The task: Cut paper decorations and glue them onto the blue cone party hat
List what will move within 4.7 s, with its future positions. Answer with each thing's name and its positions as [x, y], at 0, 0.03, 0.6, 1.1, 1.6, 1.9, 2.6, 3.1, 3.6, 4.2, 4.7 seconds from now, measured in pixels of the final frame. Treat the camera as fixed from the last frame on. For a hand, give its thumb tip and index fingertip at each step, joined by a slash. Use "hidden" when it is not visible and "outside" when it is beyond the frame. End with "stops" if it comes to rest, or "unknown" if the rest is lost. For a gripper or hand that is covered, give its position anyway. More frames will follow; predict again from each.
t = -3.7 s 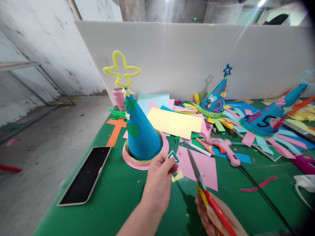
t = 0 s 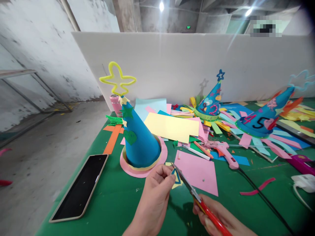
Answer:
red and yellow scissors: hidden hidden hidden [209, 189] [210, 170] [216, 171] [212, 173] stops
small blue and yellow paper triangle: [176, 176] [176, 176] [178, 176] [178, 175] [175, 188] [179, 202] [163, 167] [167, 165] [168, 169] [174, 172] [173, 175]
left hand: [178, 174]/[171, 179] [178, 174]/[171, 179] [179, 173]/[173, 179] [179, 172]/[175, 179] [175, 185]/[172, 192] [178, 200]/[175, 206] [162, 166]/[160, 171] [166, 164]/[163, 168] [168, 167]/[166, 172] [172, 172]/[170, 177] [173, 175]/[171, 179]

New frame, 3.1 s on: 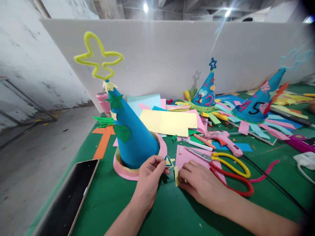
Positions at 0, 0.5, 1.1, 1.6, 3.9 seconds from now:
red and yellow scissors: [217, 165] [217, 165] [217, 165] [217, 165] [210, 167]
small blue and yellow paper triangle: [168, 162] [170, 166] [177, 168] [177, 171] [166, 166]
left hand: [167, 161]/[164, 165] [170, 163]/[168, 170] [174, 169]/[173, 174] [176, 172]/[174, 177] [167, 164]/[164, 170]
right hand: [182, 183]/[182, 185] [174, 161]/[174, 164] [177, 162]/[181, 168] [176, 165]/[179, 171] [222, 175]/[211, 165]

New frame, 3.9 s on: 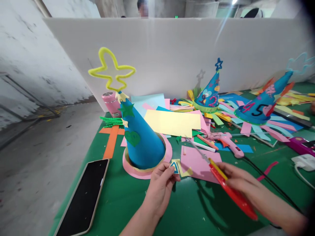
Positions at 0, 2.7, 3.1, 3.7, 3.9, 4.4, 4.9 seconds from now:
red and yellow scissors: [214, 168] hidden [216, 182] [216, 189] [216, 190] [217, 189] [219, 188]
small blue and yellow paper triangle: [174, 168] [185, 161] [188, 164] [193, 168] [194, 168] [191, 168] [184, 171]
left hand: [175, 165]/[172, 171] [185, 159]/[184, 168] [187, 161]/[188, 168] [193, 164]/[193, 173] [196, 165]/[194, 173] [194, 166]/[191, 173] [190, 173]/[186, 177]

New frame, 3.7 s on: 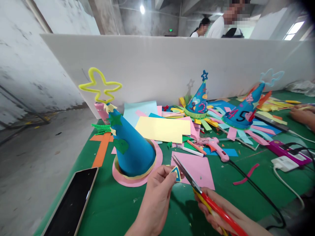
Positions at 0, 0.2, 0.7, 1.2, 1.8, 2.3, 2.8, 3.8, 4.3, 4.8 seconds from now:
red and yellow scissors: [200, 193] [200, 195] [201, 194] [203, 193] [191, 176] [192, 182] [200, 200] [200, 201] stops
small blue and yellow paper triangle: [176, 174] [177, 174] [175, 174] [168, 177] [178, 192] [171, 181] [166, 175] stops
left hand: [177, 170]/[176, 179] [179, 171]/[177, 178] [178, 172]/[175, 178] [174, 179]/[170, 183] [182, 201]/[180, 197] [178, 183]/[176, 184] [173, 180]/[173, 177] [174, 177]/[173, 176] [173, 175]/[173, 176] [173, 179]/[173, 179]

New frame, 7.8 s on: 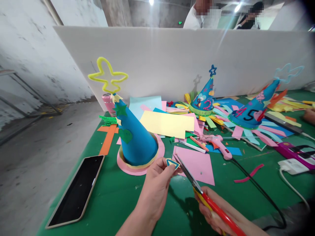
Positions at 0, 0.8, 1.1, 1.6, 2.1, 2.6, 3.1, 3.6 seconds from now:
red and yellow scissors: [201, 193] [200, 193] [200, 193] [200, 193] [198, 189] [196, 189] [198, 194] [195, 191]
small blue and yellow paper triangle: [172, 164] [173, 165] [173, 165] [173, 165] [173, 168] [178, 172] [168, 165] [172, 168]
left hand: [177, 163]/[175, 167] [178, 165]/[176, 168] [178, 165]/[176, 168] [178, 166]/[175, 170] [176, 167]/[175, 172] [180, 171]/[179, 178] [171, 164]/[168, 170] [174, 167]/[173, 175]
right hand: [211, 212]/[198, 205] [201, 201]/[198, 202] [200, 195]/[198, 200] [200, 201]/[198, 201] [201, 200]/[195, 198] [206, 206]/[196, 203] [208, 208]/[198, 202] [202, 207]/[195, 202]

